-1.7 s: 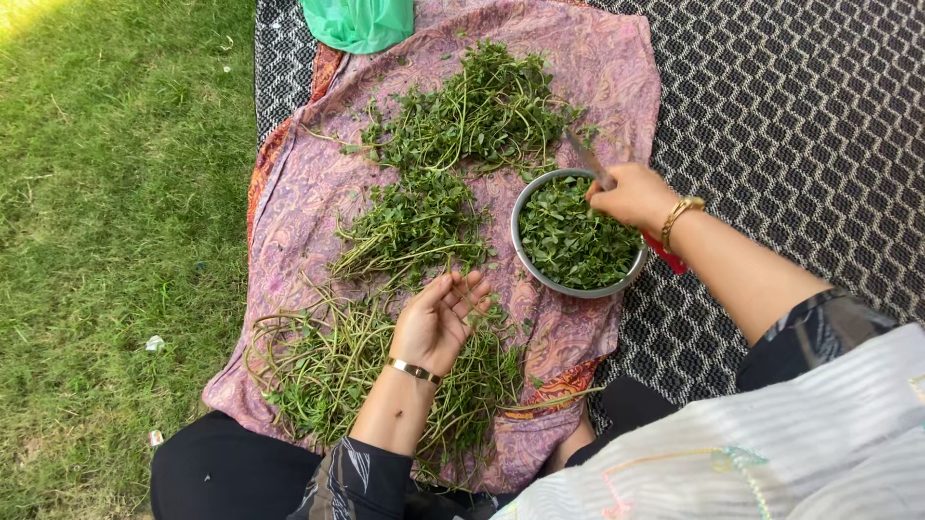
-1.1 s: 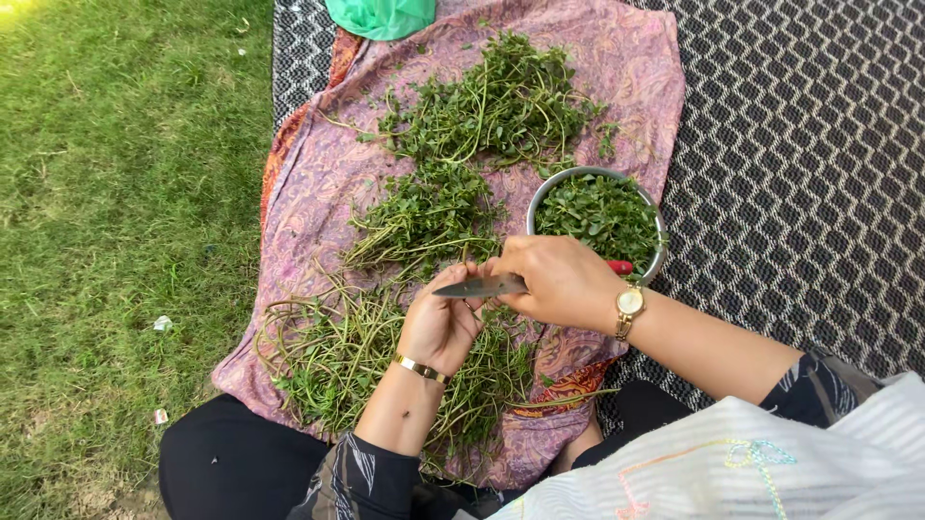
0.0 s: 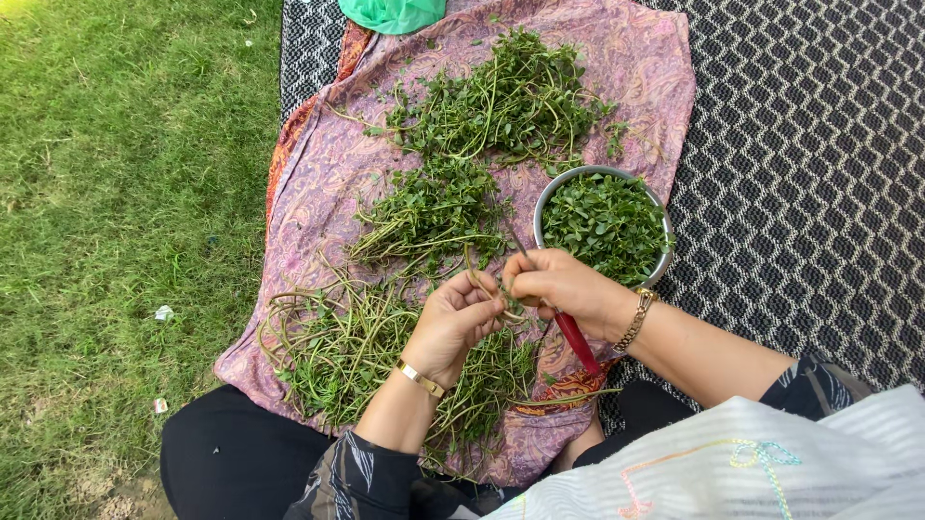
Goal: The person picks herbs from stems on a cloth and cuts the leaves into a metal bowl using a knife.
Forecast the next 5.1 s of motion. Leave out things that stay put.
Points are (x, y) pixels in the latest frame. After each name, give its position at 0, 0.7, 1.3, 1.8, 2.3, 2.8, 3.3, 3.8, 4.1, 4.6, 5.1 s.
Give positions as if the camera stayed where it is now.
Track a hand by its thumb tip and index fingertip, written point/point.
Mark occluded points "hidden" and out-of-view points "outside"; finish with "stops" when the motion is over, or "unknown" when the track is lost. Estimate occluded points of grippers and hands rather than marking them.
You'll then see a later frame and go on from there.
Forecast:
red-handled knife: (546, 289) (531, 301) (550, 277) (626, 193) (579, 226) (519, 223) (487, 198) (492, 197) (477, 202) (511, 200) (613, 99)
short thin herb stem: (488, 292) (457, 290) (446, 311) hidden hidden hidden hidden hidden hidden hidden hidden
long leafy herb sprigs: hidden hidden hidden hidden (451, 217) (427, 205) (431, 177) (438, 215) (446, 218) (446, 214) (511, 110)
left hand: (499, 301)/(495, 289) (468, 286)/(458, 285) (451, 299)/(445, 291) (444, 273)/(449, 264) (436, 229)/(432, 222) (406, 199)/(416, 193) (429, 190)/(410, 161) (423, 204)/(422, 194) (436, 214)/(429, 193) (400, 201)/(396, 192) (301, 228)/(298, 224)
right hand: (511, 292)/(512, 294) (485, 294)/(488, 294) (522, 263)/(527, 268) (622, 195)/(626, 194) (551, 223)/(555, 223) (494, 234)/(492, 219) (464, 210)/(488, 210) (461, 197)/(466, 191) (449, 207)/(451, 198) (467, 195)/(464, 189) (595, 55)/(595, 46)

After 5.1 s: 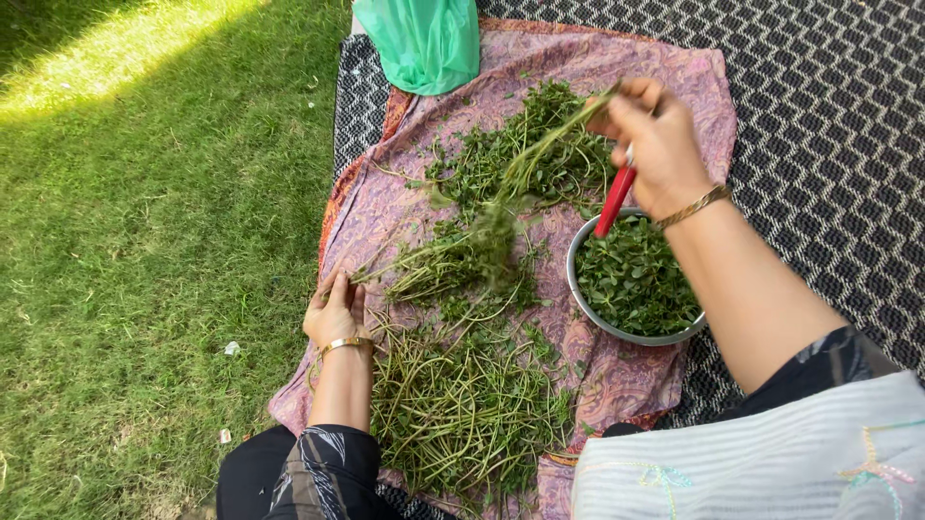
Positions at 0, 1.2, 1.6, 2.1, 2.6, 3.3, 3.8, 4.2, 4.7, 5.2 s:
red-handled knife: (634, 147) (528, 254) (544, 285) (499, 305) (483, 270) (463, 319) (459, 332) (458, 330) (508, 238) (500, 264)
long leafy herb sprigs: (532, 162) (458, 316) (451, 306) (444, 338) (442, 342) (471, 386) (461, 418) (442, 377) (433, 343) (440, 367)
left hand: (339, 275)/(337, 271) (449, 317)/(453, 302) (452, 315)/(450, 309) (409, 325)/(391, 292) (386, 310)/(392, 316) (395, 321)/(417, 349) (400, 320)/(423, 347) (416, 334)/(422, 330) (399, 317)/(414, 314) (390, 311)/(409, 313)
right hand: (612, 107)/(612, 98) (454, 264)/(441, 238) (471, 307)/(473, 285) (451, 338)/(456, 326) (442, 297)/(435, 281) (426, 335)/(402, 318) (432, 355)/(422, 341) (436, 354)/(445, 335) (464, 264)/(465, 259) (430, 300)/(440, 289)

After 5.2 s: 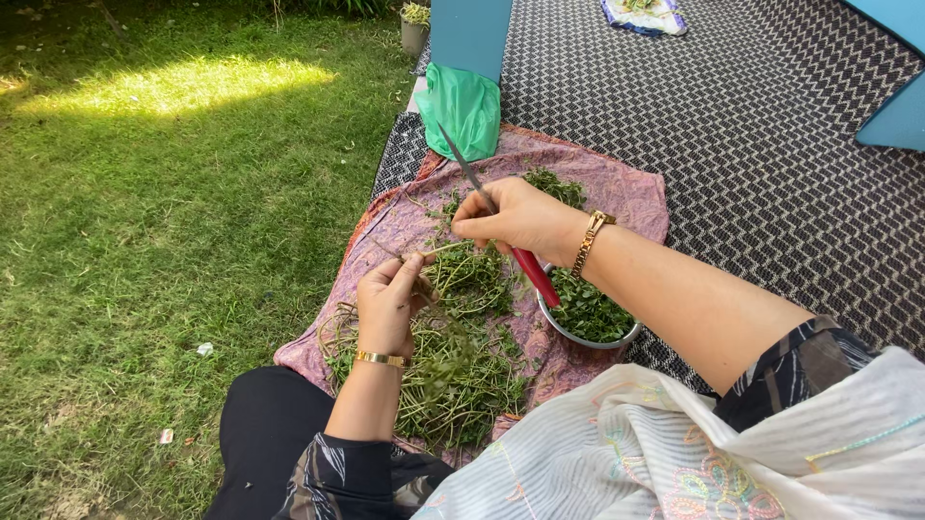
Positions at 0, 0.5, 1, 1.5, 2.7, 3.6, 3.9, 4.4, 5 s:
red-handled knife: (502, 221) (482, 261) (487, 263) (488, 260) (486, 273) (497, 306) (486, 307) (479, 318) (492, 320)
long leafy herb sprigs: (442, 296) (477, 321) (467, 312) (466, 307) (462, 335) (453, 331) (436, 339) (425, 323) (433, 317)
left hand: (416, 256)/(427, 264) (422, 259)/(434, 263) (433, 268)/(432, 268) (440, 273)/(438, 272) (446, 282)/(451, 280) (421, 275)/(424, 273) (413, 274)/(424, 274) (401, 272)/(406, 267) (413, 267)/(414, 262)
right hand: (456, 231)/(461, 233) (441, 283)/(445, 281) (454, 278)/(456, 278) (460, 258)/(460, 260) (460, 285)/(461, 287) (455, 313)/(457, 314) (457, 312)/(461, 314) (435, 319)/(433, 322) (450, 313)/(446, 316)

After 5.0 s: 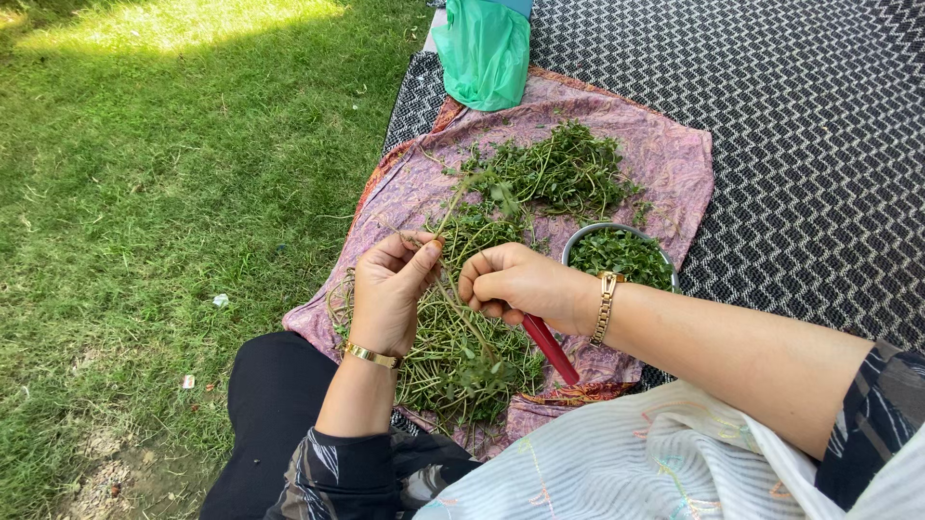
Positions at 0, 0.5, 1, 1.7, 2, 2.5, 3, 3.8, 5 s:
red-handled knife: (517, 306) (512, 300) (507, 278) (515, 282) (515, 273) (525, 289) (517, 286) stops
long leafy herb sprigs: (452, 300) (466, 303) (467, 276) (457, 277) (461, 280) (459, 281) (458, 274) stops
left hand: (431, 245)/(433, 240) (436, 248)/(442, 249) (461, 280)/(464, 273) (446, 264)/(446, 266) (447, 265)/(451, 263) (423, 254)/(421, 253) (463, 279)/(465, 272) (443, 270)/(444, 262) (459, 275)/(451, 273)
right hand: (472, 297)/(467, 300) (470, 300)/(471, 301) (478, 285)/(476, 281) (466, 289)/(471, 289) (475, 270)/(487, 270) (475, 286)/(480, 290) (477, 285)/(477, 286) (476, 268)/(477, 277) (469, 296)/(476, 293)

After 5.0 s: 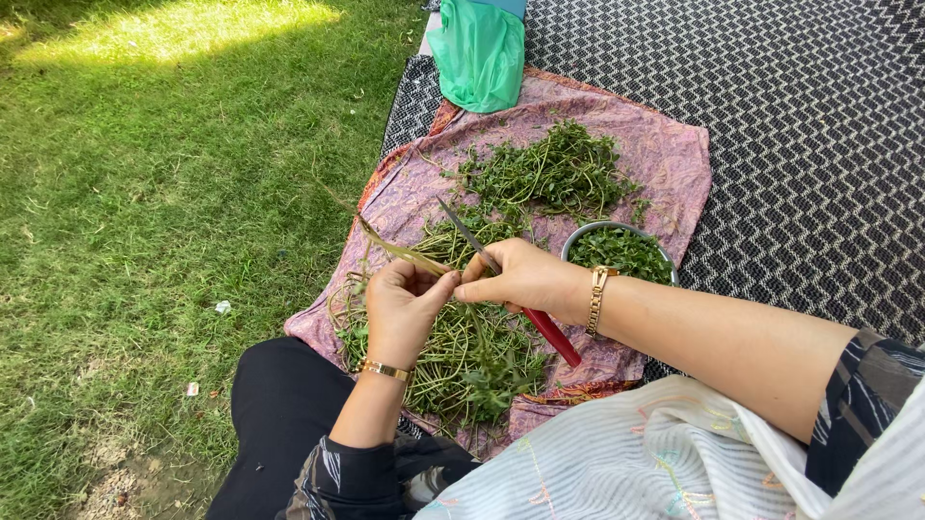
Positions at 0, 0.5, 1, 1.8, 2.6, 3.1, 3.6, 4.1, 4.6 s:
long leafy herb sprigs: (445, 274) (431, 270) (435, 276) (435, 277) (438, 269) (440, 278) (458, 282) (455, 286) (464, 296)
left hand: (453, 274)/(445, 272) (448, 272)/(444, 268) (430, 269)/(434, 263) (433, 265)/(437, 264) (439, 273)/(439, 259) (425, 265)/(430, 253) (457, 283)/(455, 278) (464, 304)/(463, 307) (459, 294)/(473, 297)
right hand: (463, 295)/(470, 292) (481, 274)/(481, 278) (471, 283)/(466, 290) (467, 295)/(475, 290) (487, 269)/(486, 277) (463, 309)/(465, 306) (469, 294)/(473, 293) (491, 312)/(501, 299) (483, 304)/(489, 305)

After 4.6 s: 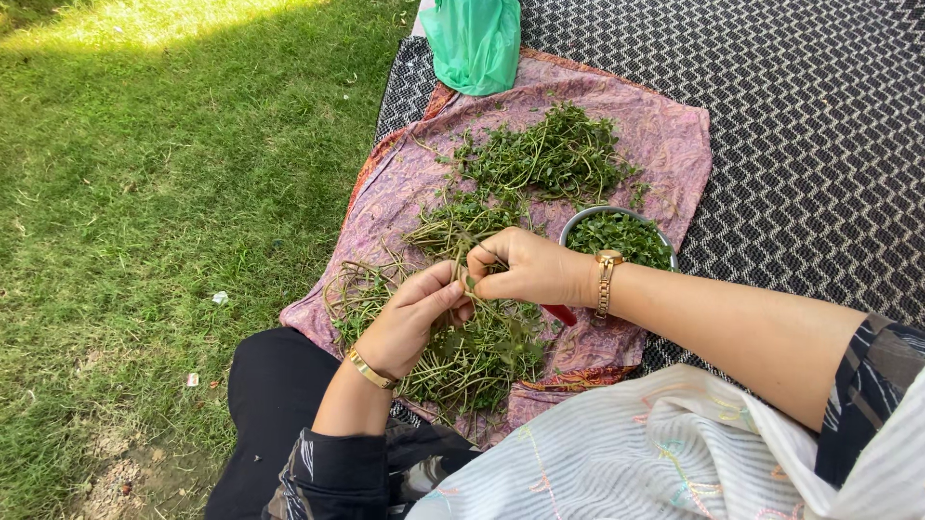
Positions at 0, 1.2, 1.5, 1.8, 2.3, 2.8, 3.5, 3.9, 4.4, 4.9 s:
red-handled knife: (517, 276) (513, 285) (521, 297) (521, 295) (512, 287) (511, 281) (518, 290) (533, 257) (506, 291) (501, 274)
long leafy herb sprigs: (462, 286) (460, 286) (449, 280) (451, 271) (446, 267) (448, 274) (435, 272) (419, 269) (425, 270) (425, 278)
left hand: (458, 284)/(472, 287) (451, 273)/(461, 283) (444, 264)/(453, 272) (445, 263)/(451, 265) (451, 274)/(452, 262) (461, 286)/(465, 290) (441, 281)/(441, 274) (413, 270)/(421, 266) (423, 270)/(433, 266) (435, 279)/(441, 273)
right hand: (482, 293)/(488, 294) (480, 283)/(484, 288) (477, 299)/(475, 305) (473, 312)/(472, 314) (472, 294)/(470, 295) (477, 299)/(482, 298) (468, 299)/(474, 296) (494, 235)/(502, 239) (448, 297)/(457, 301) (462, 289)/(466, 286)

